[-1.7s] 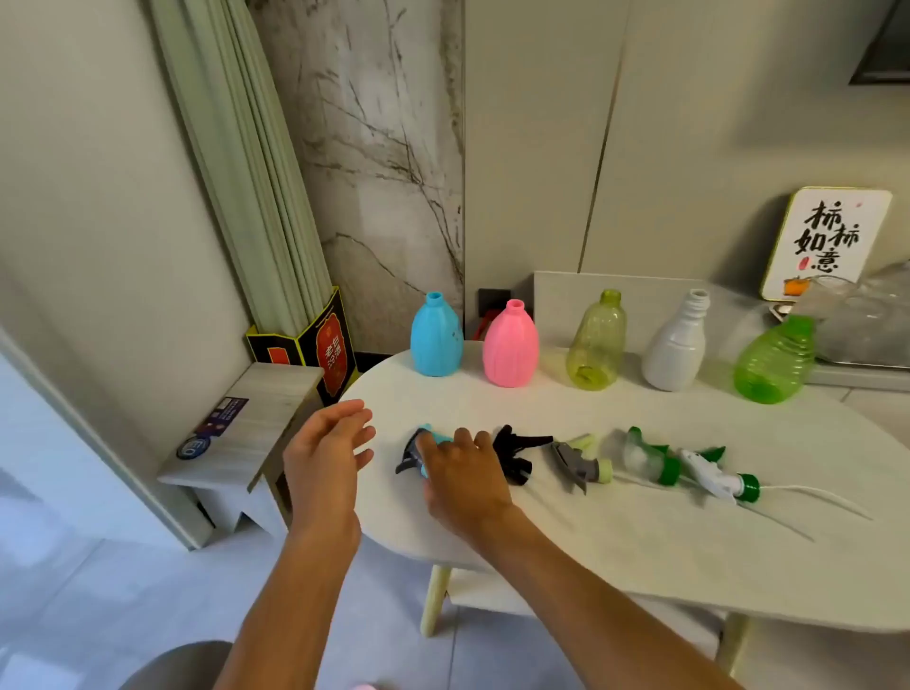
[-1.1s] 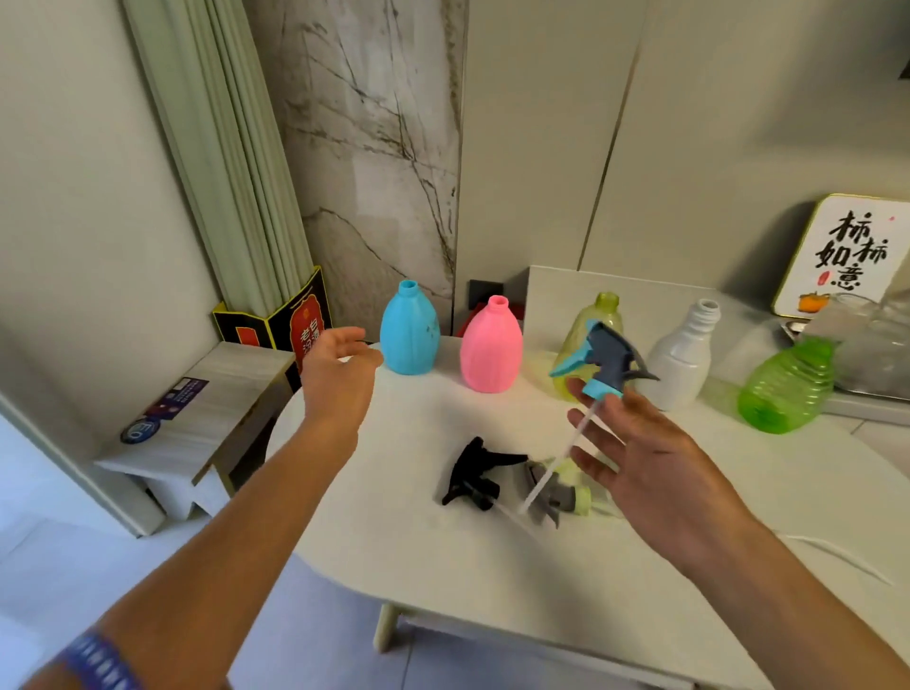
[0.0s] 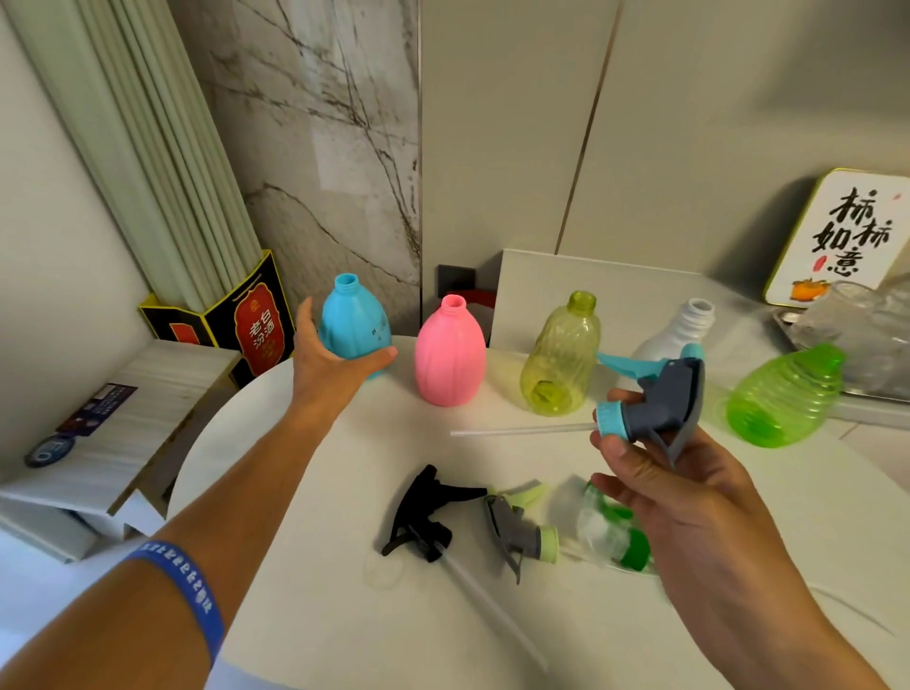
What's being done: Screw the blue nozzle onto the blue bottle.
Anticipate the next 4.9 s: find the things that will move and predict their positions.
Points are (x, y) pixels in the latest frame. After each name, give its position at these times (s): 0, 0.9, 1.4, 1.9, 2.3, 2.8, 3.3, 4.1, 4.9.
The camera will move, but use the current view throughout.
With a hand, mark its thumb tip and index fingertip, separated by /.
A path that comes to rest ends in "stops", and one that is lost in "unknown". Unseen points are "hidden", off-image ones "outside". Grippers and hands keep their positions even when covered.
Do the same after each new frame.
blue and gray spray nozzle: (663, 400) (698, 385) (659, 375) (589, 414) (594, 443) (590, 470) (611, 428) (638, 390) (685, 400)
blue bottle: (354, 324) (332, 323) (323, 399) (412, 428) (447, 458) (458, 496) (488, 546) (541, 509) (524, 460)
left hand: (395, 352)/(315, 299) (364, 368)/(310, 297) (334, 463)/(300, 345) (399, 490)/(396, 371) (431, 527)/(437, 400) (464, 577)/(461, 433) (528, 636)/(498, 470) (615, 610)/(533, 450) (541, 474)/(464, 359)
right hand: (613, 458)/(602, 402) (629, 422)/(657, 370) (582, 422)/(636, 343) (527, 468)/(571, 383) (539, 468)/(544, 437) (543, 510)/(570, 461) (573, 470)/(580, 392) (610, 428)/(592, 412) (643, 409)/(596, 382)

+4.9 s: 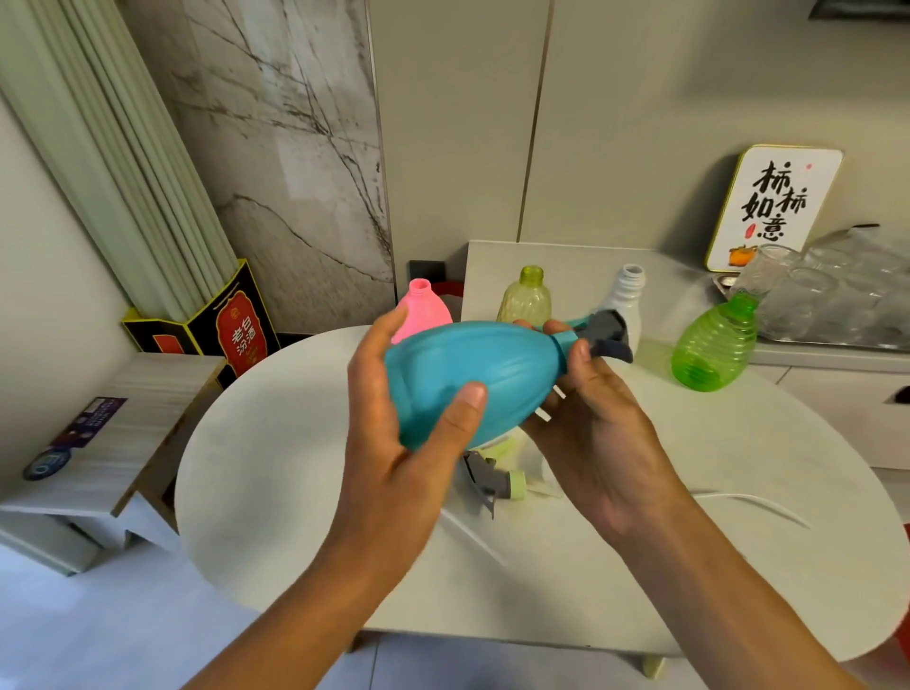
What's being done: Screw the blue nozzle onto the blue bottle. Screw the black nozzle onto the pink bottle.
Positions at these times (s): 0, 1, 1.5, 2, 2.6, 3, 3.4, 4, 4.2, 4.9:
blue and gray spray nozzle: (600, 334) (550, 307) (564, 308) (557, 294) (411, 269) (306, 256) stops
blue bottle: (469, 381) (502, 470) (509, 485) (503, 469) (431, 381) (322, 336) (320, 328) stops
black spray nozzle: (409, 476) (409, 476) (409, 476) (409, 476) (409, 476) (409, 476) (409, 476) (423, 420) (531, 321) (633, 282)
left hand: (480, 387)/(419, 312) (541, 539)/(515, 404) (533, 538)/(535, 418) (535, 521)/(524, 394) (481, 403)/(422, 327) (354, 351)/(302, 301) (347, 345)/(300, 297) (287, 341)/(280, 329) (379, 355)/(362, 314) (456, 350)/(392, 315)
right hand: (567, 344)/(534, 330) (546, 361)/(511, 345) (563, 365)/(523, 347) (560, 358)/(523, 349) (422, 410)/(453, 337) (439, 448)/(434, 418) (433, 428)/(433, 411) (417, 432)/(434, 425) (525, 354)/(541, 330) (615, 318)/(643, 261)

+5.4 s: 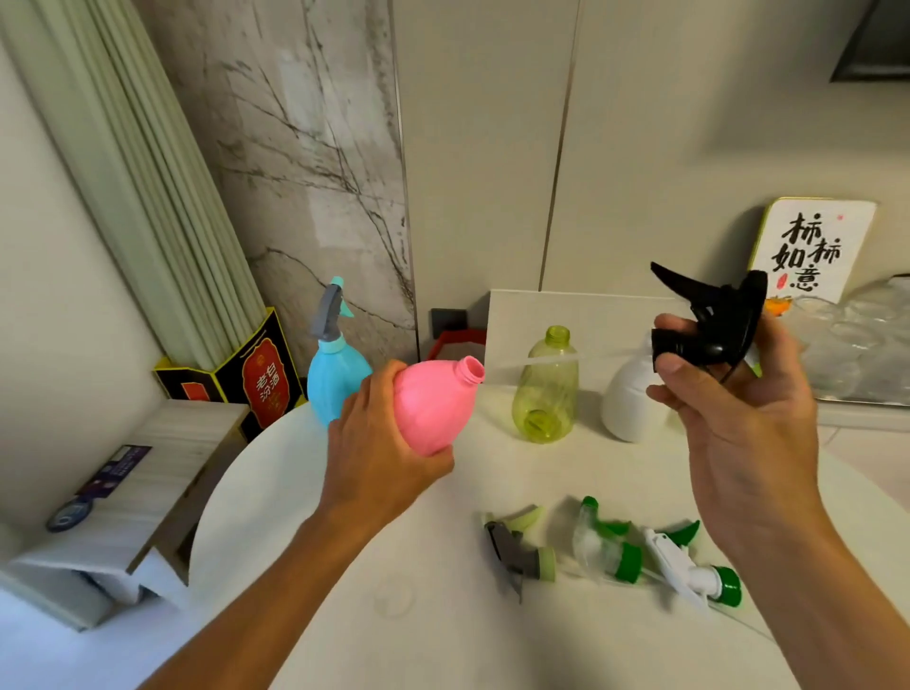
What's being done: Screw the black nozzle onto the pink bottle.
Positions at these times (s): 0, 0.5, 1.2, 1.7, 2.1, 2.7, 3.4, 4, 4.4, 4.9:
black spray nozzle: (717, 322) (593, 372) (586, 404) (569, 433) (579, 455) (610, 497) (588, 386) (589, 399) (592, 379) (559, 389)
pink bottle: (432, 405) (433, 438) (474, 461) (477, 463) (473, 470) (482, 473) (527, 537) (525, 571) (535, 560) (542, 502)
left hand: (459, 452)/(404, 365) (459, 495)/(411, 380) (496, 532)/(464, 399) (492, 528)/(467, 401) (483, 536)/(470, 409) (486, 537)/(479, 412) (550, 592)/(547, 465) (539, 600)/(570, 502) (542, 580)/(573, 490) (592, 526)/(523, 445)
right hand: (668, 365)/(718, 297) (551, 433)/(589, 342) (559, 466)/(576, 358) (564, 472)/(548, 396) (554, 474)/(546, 448) (589, 420)/(553, 417) (580, 449)/(537, 416) (589, 434)/(538, 413) (602, 424)/(553, 413) (536, 441)/(521, 404)

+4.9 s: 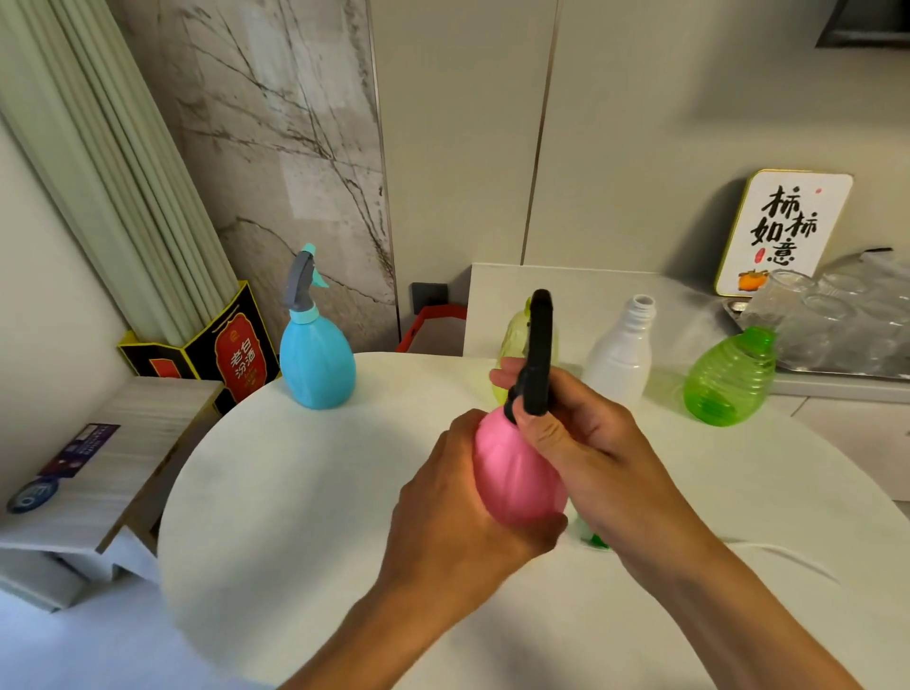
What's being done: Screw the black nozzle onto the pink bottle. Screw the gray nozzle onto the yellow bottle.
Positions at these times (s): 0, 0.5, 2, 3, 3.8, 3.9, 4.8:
black spray nozzle: (536, 356) (463, 288) (426, 292) stops
pink bottle: (518, 469) (444, 360) (427, 370) stops
gray and pale green spray nozzle: (493, 521) (493, 521) (493, 521) (490, 529) (819, 340) (832, 346) (601, 405)
translucent yellow bottle: (518, 346) (518, 346) (525, 356) (436, 427) (460, 448) (462, 446) (492, 467)
left hand: (568, 493)/(500, 415) (473, 394)/(423, 318) (448, 449)/(417, 386) (486, 480)/(436, 375) (479, 495)/(444, 406) (482, 495)/(447, 406) (513, 520)/(494, 421)
right hand: (511, 408)/(497, 371) (540, 445)/(533, 405) (506, 357)/(555, 304) (515, 542)/(502, 528) (801, 348)/(779, 337) (817, 350)/(787, 339) (577, 436)/(602, 393)

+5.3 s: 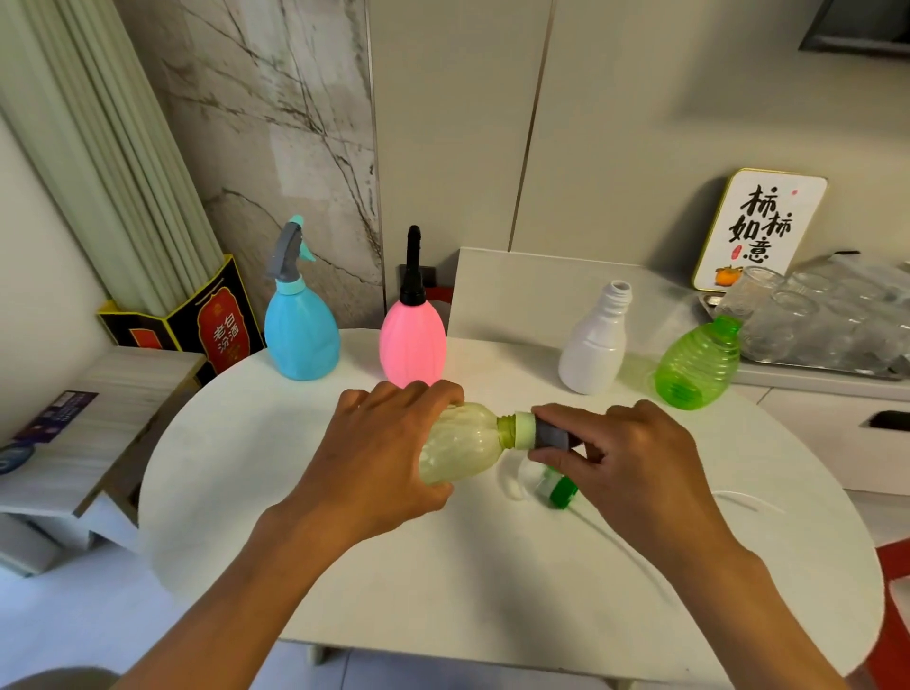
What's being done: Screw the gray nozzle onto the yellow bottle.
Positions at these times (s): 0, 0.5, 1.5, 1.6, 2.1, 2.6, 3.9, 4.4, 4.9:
gray and pale green spray nozzle: (549, 434) (554, 435) (549, 457) (558, 450) (557, 463) (557, 471) (584, 499) (575, 357) (572, 355)
translucent yellow bottle: (456, 442) (447, 453) (437, 479) (441, 470) (448, 459) (448, 459) (472, 476) (483, 548) (474, 532)
left hand: (460, 491)/(459, 399) (462, 502)/(467, 411) (452, 528)/(468, 415) (456, 522)/(467, 413) (449, 505)/(465, 404) (441, 504)/(454, 402) (472, 519)/(490, 423) (537, 527)/(548, 481) (551, 544)/(536, 464)
right hand: (533, 445)/(537, 419) (528, 458)/(525, 421) (521, 482)/(513, 443) (522, 470)/(517, 420) (514, 463)/(515, 402) (512, 447)/(511, 407) (562, 397)/(535, 421) (565, 408)/(533, 384) (563, 399)/(537, 381)

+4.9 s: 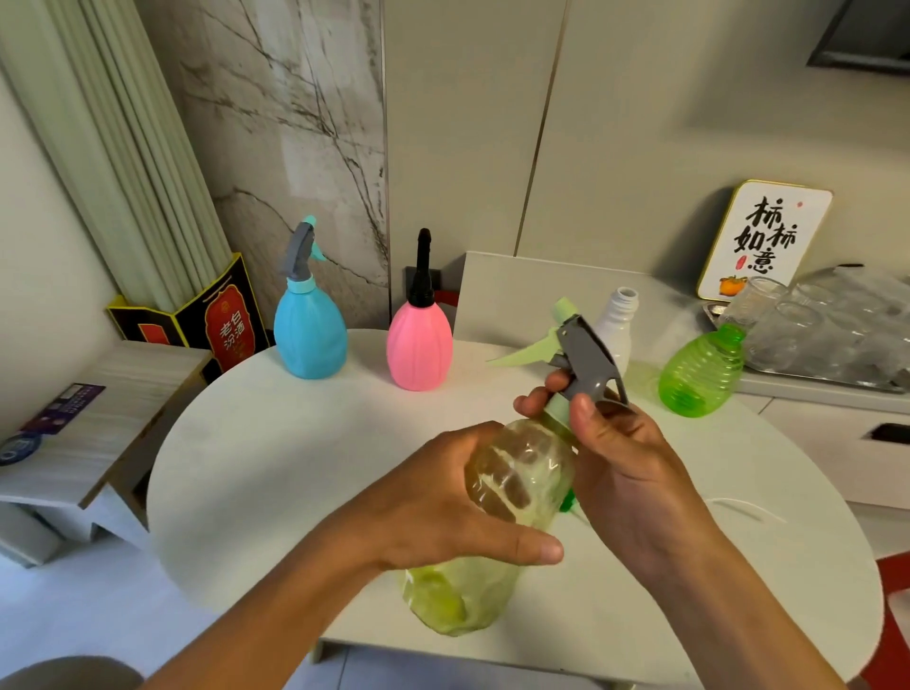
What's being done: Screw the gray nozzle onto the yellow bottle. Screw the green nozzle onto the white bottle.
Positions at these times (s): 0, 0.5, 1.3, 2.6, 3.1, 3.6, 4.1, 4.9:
gray and pale green spray nozzle: (582, 359) (588, 377) (589, 348) (528, 272) (536, 263) stops
translucent yellow bottle: (491, 524) (496, 553) (510, 543) (504, 353) (511, 344) stops
white bottle: (613, 333) (613, 333) (613, 333) (613, 333) (613, 333) (613, 333) (642, 325) (470, 452)
left hand: (558, 543)/(543, 465) (549, 558)/(554, 513) (552, 544)/(555, 493) (478, 471)/(472, 382) (489, 456)/(464, 363) (480, 446)/(458, 370) (493, 448)/(485, 392) (473, 486)/(457, 430)
right hand: (572, 401)/(546, 384) (578, 402)/(534, 384) (594, 395)/(542, 388) (493, 343)/(525, 313) (497, 334)/(538, 299) (595, 345)/(647, 326) (617, 312)/(639, 309) (566, 489)/(566, 460)

